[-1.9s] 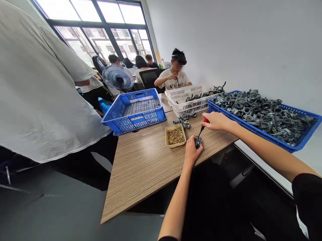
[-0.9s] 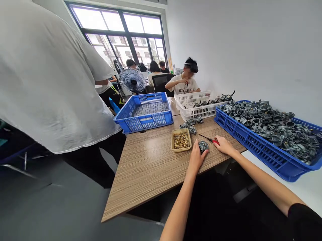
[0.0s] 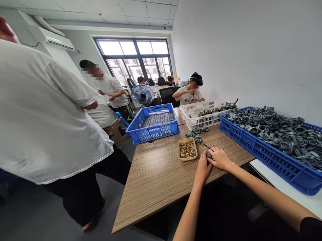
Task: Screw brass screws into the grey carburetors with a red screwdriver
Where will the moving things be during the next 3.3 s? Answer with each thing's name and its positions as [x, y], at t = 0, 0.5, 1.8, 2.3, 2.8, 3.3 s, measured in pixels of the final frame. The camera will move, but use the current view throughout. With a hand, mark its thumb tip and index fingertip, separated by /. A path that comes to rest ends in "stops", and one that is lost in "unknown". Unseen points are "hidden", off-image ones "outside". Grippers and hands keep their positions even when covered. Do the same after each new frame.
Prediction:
red screwdriver: [208, 147] [208, 147] [220, 154] [235, 155] [231, 152] [224, 159]
left hand: [210, 163]/[208, 150] [210, 164]/[208, 151] [204, 156]/[205, 149] [214, 158]/[209, 150] [206, 155]/[204, 148] [205, 158]/[210, 148]
right hand: [207, 157]/[208, 153] [211, 163]/[208, 152] [222, 155]/[222, 155] [241, 156]/[239, 158] [237, 153]/[234, 154] [224, 160]/[226, 161]

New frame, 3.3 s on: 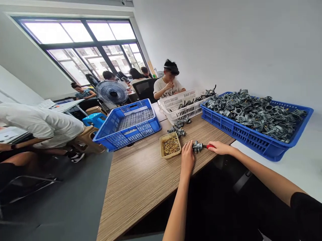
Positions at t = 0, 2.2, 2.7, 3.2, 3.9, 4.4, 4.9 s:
red screwdriver: [208, 147] hidden hidden hidden [182, 125] [183, 129] [211, 132]
grey carburetor: [181, 133] [181, 133] [181, 133] [181, 133] [177, 130] [180, 132] [196, 135]
left hand: [190, 150]/[193, 140] [191, 149]/[193, 144] [192, 150]/[193, 144] [192, 149]/[194, 144] [195, 155]/[197, 148] [194, 155]/[196, 149] [203, 143]/[199, 134]

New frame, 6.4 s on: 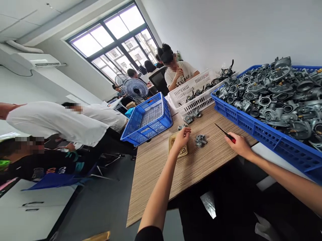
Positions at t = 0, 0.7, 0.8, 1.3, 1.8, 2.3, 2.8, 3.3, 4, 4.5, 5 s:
left hand: [188, 134]/[191, 131] [183, 146]/[185, 146] [183, 147]/[185, 147] [180, 146]/[184, 145] [183, 144]/[185, 144] [183, 144]/[186, 144] [184, 142]/[186, 142] [184, 138]/[186, 139] [200, 138]/[203, 139] [200, 139]/[203, 141] [201, 141]/[203, 141]

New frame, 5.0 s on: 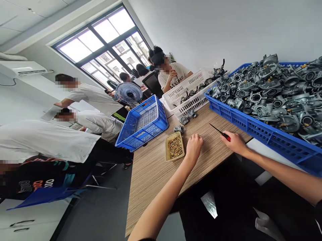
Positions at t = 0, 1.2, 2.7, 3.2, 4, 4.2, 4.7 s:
red screwdriver: [222, 133] [222, 133] [208, 129] [208, 131] [205, 128] stops
right hand: [221, 136]/[220, 137] [221, 136]/[221, 136] [208, 129]/[207, 130] [212, 131]/[208, 127] [208, 128]/[207, 124] [208, 127]/[209, 125] [207, 128]/[210, 125]

